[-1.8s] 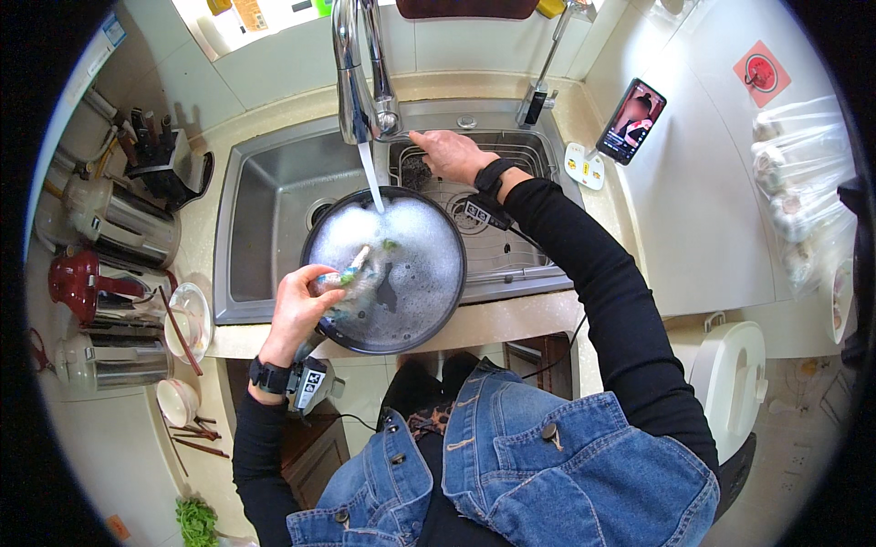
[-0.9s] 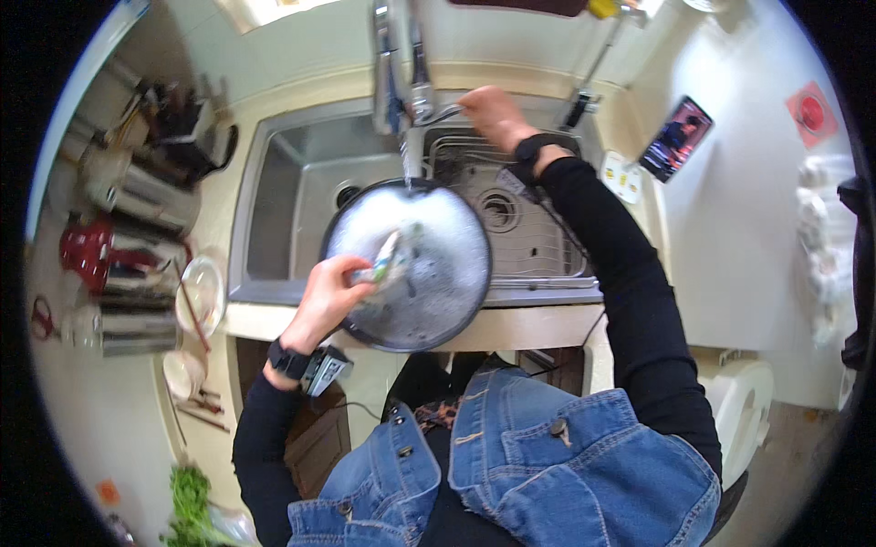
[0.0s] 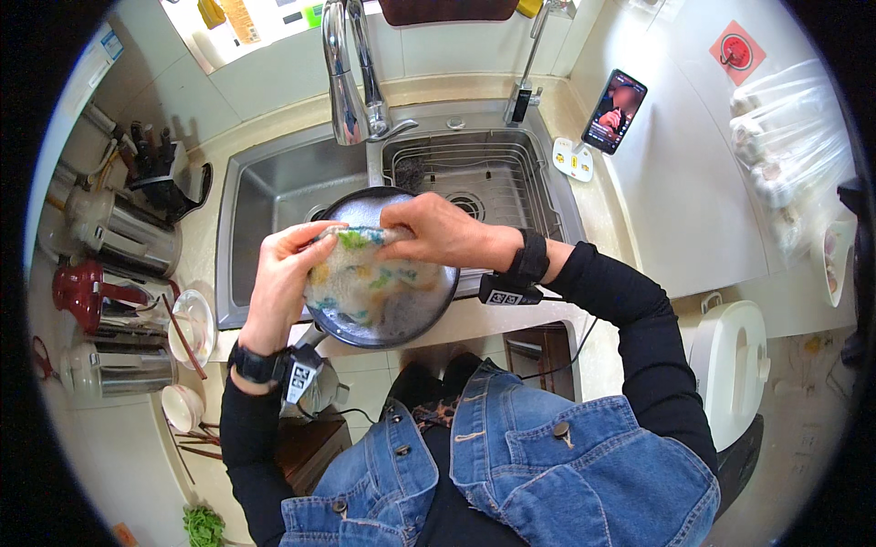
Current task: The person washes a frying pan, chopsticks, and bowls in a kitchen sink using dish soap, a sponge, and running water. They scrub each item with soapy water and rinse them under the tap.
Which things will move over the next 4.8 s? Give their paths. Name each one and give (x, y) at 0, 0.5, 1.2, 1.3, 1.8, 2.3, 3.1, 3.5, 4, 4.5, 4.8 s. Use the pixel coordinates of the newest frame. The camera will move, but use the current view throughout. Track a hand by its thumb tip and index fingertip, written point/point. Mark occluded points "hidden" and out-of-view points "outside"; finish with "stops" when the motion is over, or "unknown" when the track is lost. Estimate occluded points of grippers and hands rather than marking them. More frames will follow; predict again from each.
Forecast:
patterned dishcloth: (367, 278) (377, 262) (376, 273) (367, 268) (360, 258) (367, 262) (378, 214) (367, 246) (379, 245) (392, 277) (372, 267)
left hand: (334, 243)/(343, 231) (364, 268)/(355, 223) (366, 250)/(374, 238) (339, 220)/(381, 233) (350, 229)/(368, 221) (336, 247)/(348, 242) (380, 251)/(370, 235) (345, 236)/(362, 217) (360, 253)/(359, 237) (360, 263)/(393, 226) (359, 271)/(372, 239)
right hand: (383, 258)/(394, 236) (396, 260)/(380, 229) (384, 252)/(380, 241) (368, 244)/(366, 233) (349, 228)/(362, 233) (389, 242)/(404, 237) (392, 163)/(370, 160) (383, 210)/(374, 217) (369, 262)/(366, 255) (376, 278)/(382, 282) (380, 281)/(376, 264)

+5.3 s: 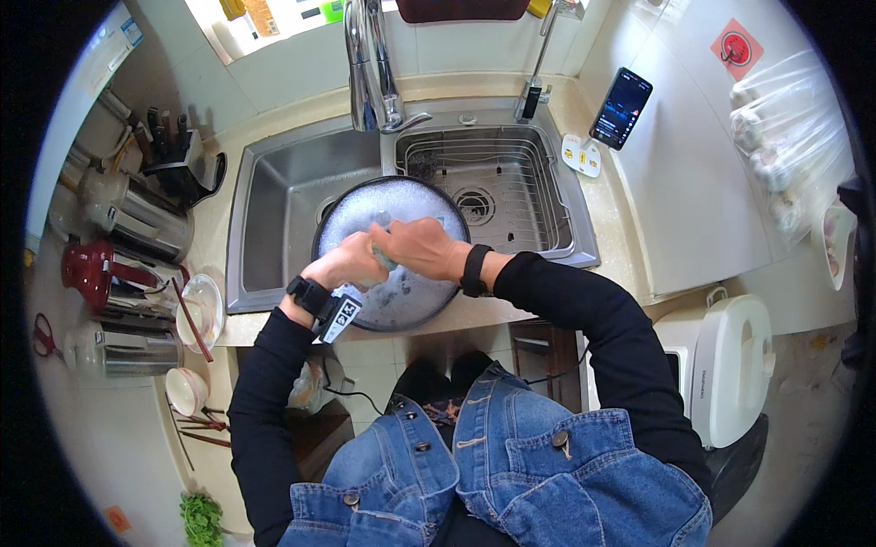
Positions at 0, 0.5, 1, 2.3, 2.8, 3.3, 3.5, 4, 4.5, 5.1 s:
patterned dishcloth: (383, 252) (401, 239) (388, 246) (385, 230) (372, 251) (364, 233) (364, 232) (377, 225) (365, 242) (374, 224)
left hand: (383, 274)/(381, 266) (376, 254)/(398, 205) (377, 255)/(378, 239) (397, 277)/(374, 226) (361, 204)/(359, 161) (376, 215)/(369, 208) (372, 209)/(368, 206) (335, 195)/(362, 186) (370, 234)/(388, 207) (393, 207)/(398, 196)
right hand: (394, 245)/(385, 234) (404, 257)/(393, 256) (400, 255)/(404, 245) (371, 263)/(360, 244) (377, 271)/(371, 273) (378, 281)/(367, 261) (381, 256)/(383, 228) (378, 244)/(385, 248) (362, 240)/(351, 259) (366, 257)/(382, 249)

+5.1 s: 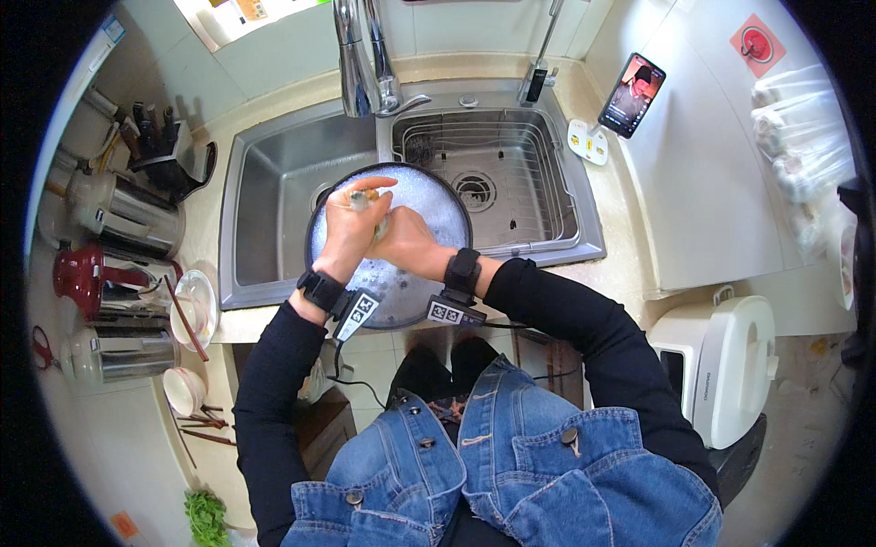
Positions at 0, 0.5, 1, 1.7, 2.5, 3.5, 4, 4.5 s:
patterned dishcloth: (370, 215) (373, 218) (372, 218) (366, 219) (367, 195) (376, 191) (338, 170) (432, 191)
left hand: (389, 197)/(395, 186) (373, 178)/(378, 184) (348, 181)/(361, 193) (330, 198)/(357, 190) (357, 222)/(355, 190) (327, 186)/(345, 174) (271, 136)/(320, 107) (390, 158)/(434, 144)
right hand: (361, 250)/(379, 240) (383, 233)/(390, 223) (385, 232)/(390, 221) (392, 221)/(393, 215) (390, 185)/(379, 194) (408, 165)/(391, 160) (427, 160)/(425, 171) (434, 164)/(411, 169)

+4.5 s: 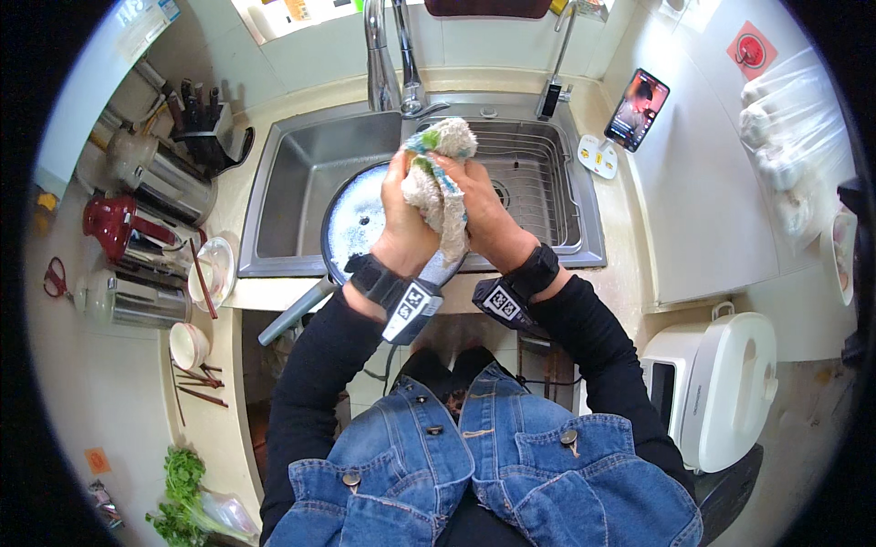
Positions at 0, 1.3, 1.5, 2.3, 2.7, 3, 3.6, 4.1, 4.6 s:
patterned dishcloth: (438, 181) (236, 387) (204, 421) (201, 446) stops
bunch of dark wooden chopsticks: (199, 382) (199, 382) (199, 382) (199, 382) (199, 382) (203, 383) (226, 387) (224, 391) (179, 401)
pair of brown chopsticks: (201, 279) (201, 279) (201, 279) (228, 260) (223, 261) (219, 262) (222, 265) (243, 263) (322, 211)
single brown chopstick: (178, 394) (178, 394) (178, 394) (177, 373) (174, 389) (183, 389) hidden hidden hidden
left hand: (402, 147)/(440, 137) (220, 370)/(228, 345) (184, 419)/(187, 397) (192, 400)/(191, 397) (198, 402)/(201, 407) (197, 361)/(214, 387) (208, 368)/(206, 369) (206, 372)/(207, 373) (160, 380)/(168, 387)
right hand: (435, 151)/(417, 156) (231, 406)/(228, 377) (191, 397)/(194, 389) (223, 268)/(227, 257) (221, 267)/(228, 262) (214, 268)/(220, 263) (219, 273)/(223, 264) (241, 274)/(245, 263) (309, 218)/(318, 211)

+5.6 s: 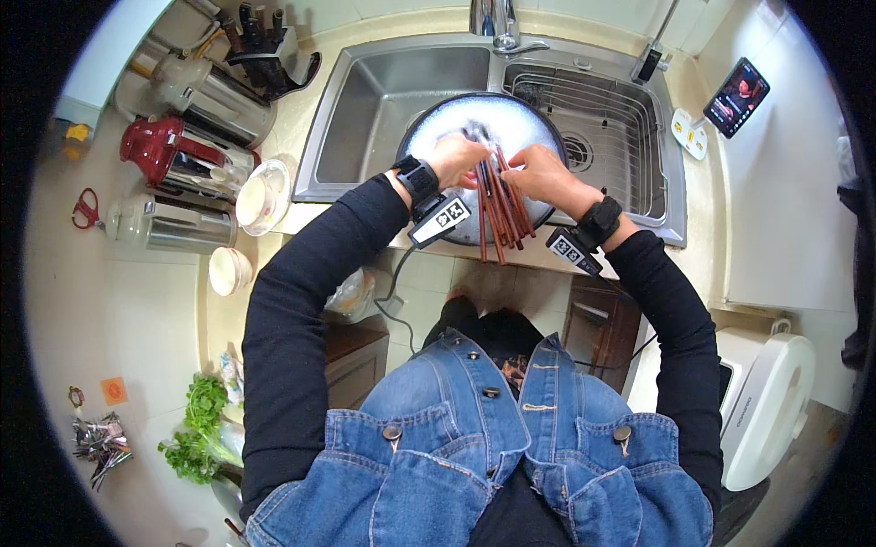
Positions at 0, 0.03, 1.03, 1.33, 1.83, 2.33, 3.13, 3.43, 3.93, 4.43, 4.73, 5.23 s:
bunch of dark wooden chopsticks: (498, 202) (498, 204) (504, 165) (483, 151) (451, 148) (454, 164) (461, 173) (451, 176) (437, 183) (463, 166) (479, 163) (466, 163)
left hand: (492, 156)/(489, 162) (490, 154)/(488, 161) (426, 125)/(439, 141) (429, 87)/(449, 112) (414, 81)/(423, 89) (424, 110)/(433, 118) (432, 124)/(436, 127) (420, 127)/(426, 133) (404, 132)/(411, 137) (442, 117)/(451, 120) (457, 113)/(470, 111) (412, 88)/(446, 101)
right hand: (506, 175)/(513, 172) (506, 175)/(513, 169) (491, 185)/(490, 171) (477, 177)/(468, 147) (491, 153)/(513, 155) (490, 167)/(491, 161) (479, 135)/(493, 134) (464, 183)/(461, 181) (445, 178)/(445, 178) (465, 151)/(474, 160) (474, 145)/(480, 159) (455, 135)/(464, 144)

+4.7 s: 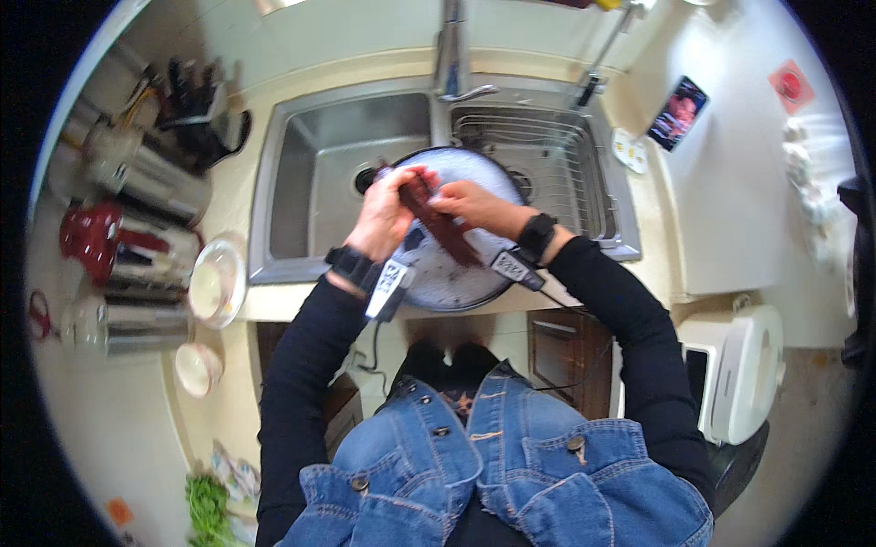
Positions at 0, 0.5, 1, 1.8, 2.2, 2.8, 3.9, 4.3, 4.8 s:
bunch of dark wooden chopsticks: (435, 219) (421, 221) (426, 226) (419, 231) (429, 233) (444, 236) (442, 235) (427, 224) (445, 230)
left hand: (411, 172)/(423, 168) (361, 150)/(396, 159) (365, 181)/(390, 177) (371, 160)/(391, 141) (363, 155)/(392, 135) (368, 162)/(407, 157) (363, 168)/(409, 153) (347, 189)/(406, 184) (380, 170)/(401, 162)
right hand: (431, 204)/(438, 217) (410, 196)/(419, 203) (460, 166)/(454, 171) (379, 177)/(380, 153) (368, 161)/(377, 143) (386, 152)/(385, 156) (394, 172)/(394, 154) (468, 162)/(465, 170) (384, 180)/(376, 179)

